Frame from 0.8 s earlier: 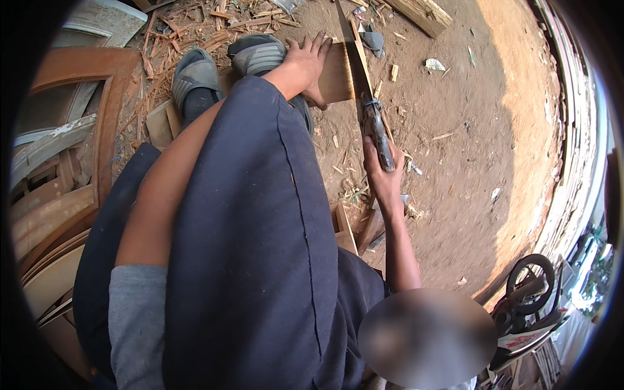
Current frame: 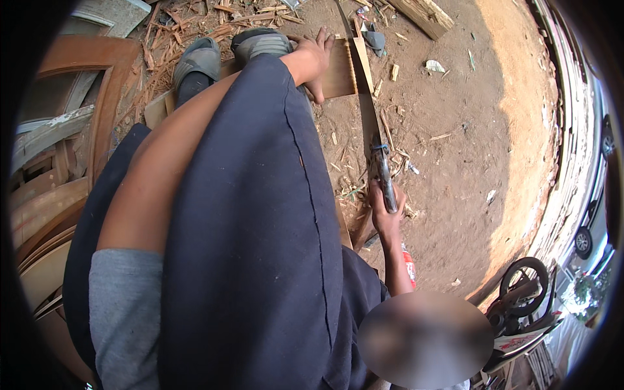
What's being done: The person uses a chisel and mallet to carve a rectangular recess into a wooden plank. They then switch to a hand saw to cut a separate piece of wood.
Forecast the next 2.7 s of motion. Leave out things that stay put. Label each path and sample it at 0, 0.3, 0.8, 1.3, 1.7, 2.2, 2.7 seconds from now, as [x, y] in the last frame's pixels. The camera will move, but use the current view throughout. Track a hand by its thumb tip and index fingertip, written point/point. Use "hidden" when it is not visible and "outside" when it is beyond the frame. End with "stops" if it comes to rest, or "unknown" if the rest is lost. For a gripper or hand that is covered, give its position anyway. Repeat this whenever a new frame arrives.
hand saw: [372, 129] [372, 107] [370, 138] [372, 144] [366, 92] [369, 104] [372, 149]
right hand: [372, 182]/[373, 191] [372, 166]/[373, 174] [370, 188]/[370, 192] [373, 194]/[373, 200] [368, 146]/[369, 156] [372, 160]/[371, 170] [373, 200]/[372, 202]

